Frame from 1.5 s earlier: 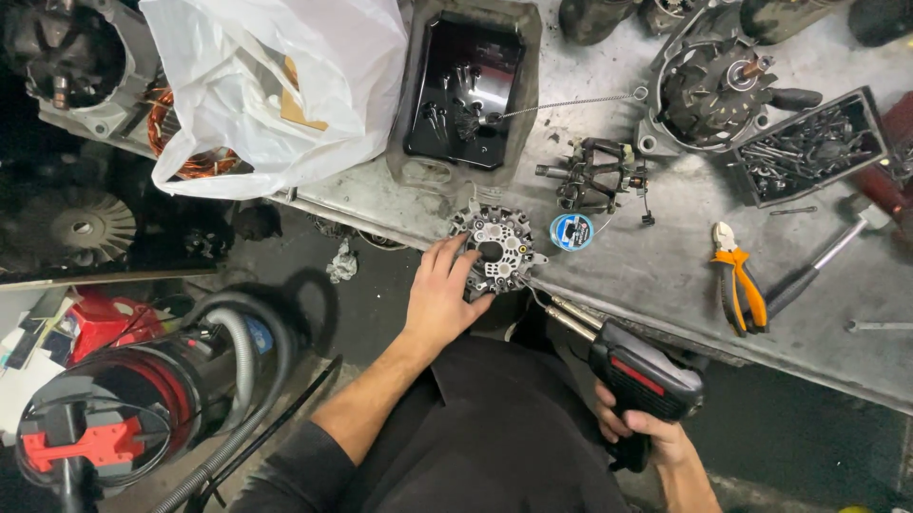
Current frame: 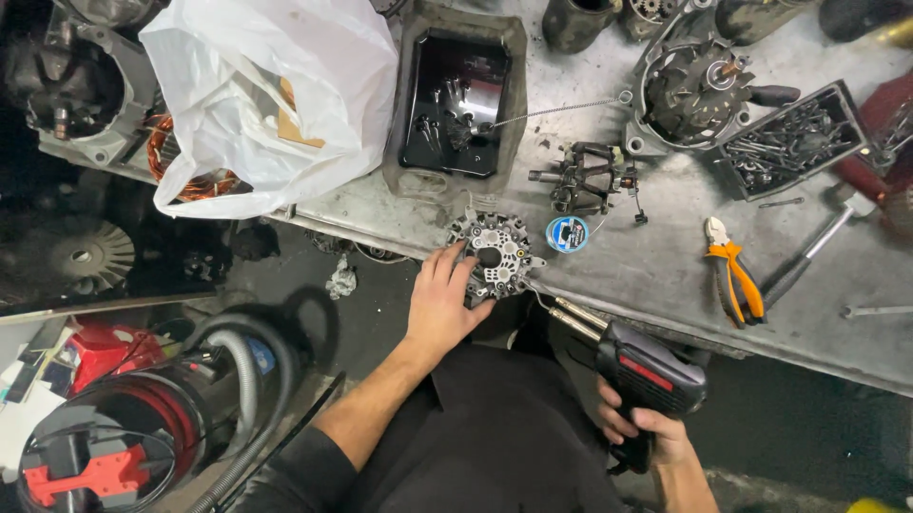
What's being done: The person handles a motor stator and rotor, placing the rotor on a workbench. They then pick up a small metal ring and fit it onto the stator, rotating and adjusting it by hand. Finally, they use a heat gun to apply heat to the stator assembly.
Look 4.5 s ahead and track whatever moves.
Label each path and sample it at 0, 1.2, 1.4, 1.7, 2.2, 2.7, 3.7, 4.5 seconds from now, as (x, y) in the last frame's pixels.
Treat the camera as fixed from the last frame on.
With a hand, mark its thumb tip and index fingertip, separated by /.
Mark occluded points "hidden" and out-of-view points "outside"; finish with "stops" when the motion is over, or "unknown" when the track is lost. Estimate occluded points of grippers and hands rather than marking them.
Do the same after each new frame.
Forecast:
left hand: (487, 303)/(473, 259) (488, 306)/(474, 261) (488, 306)/(475, 261) (488, 306)/(475, 262) (487, 306)/(475, 261) (489, 306)/(478, 261) (489, 305)/(479, 263) (509, 295)/(495, 258)

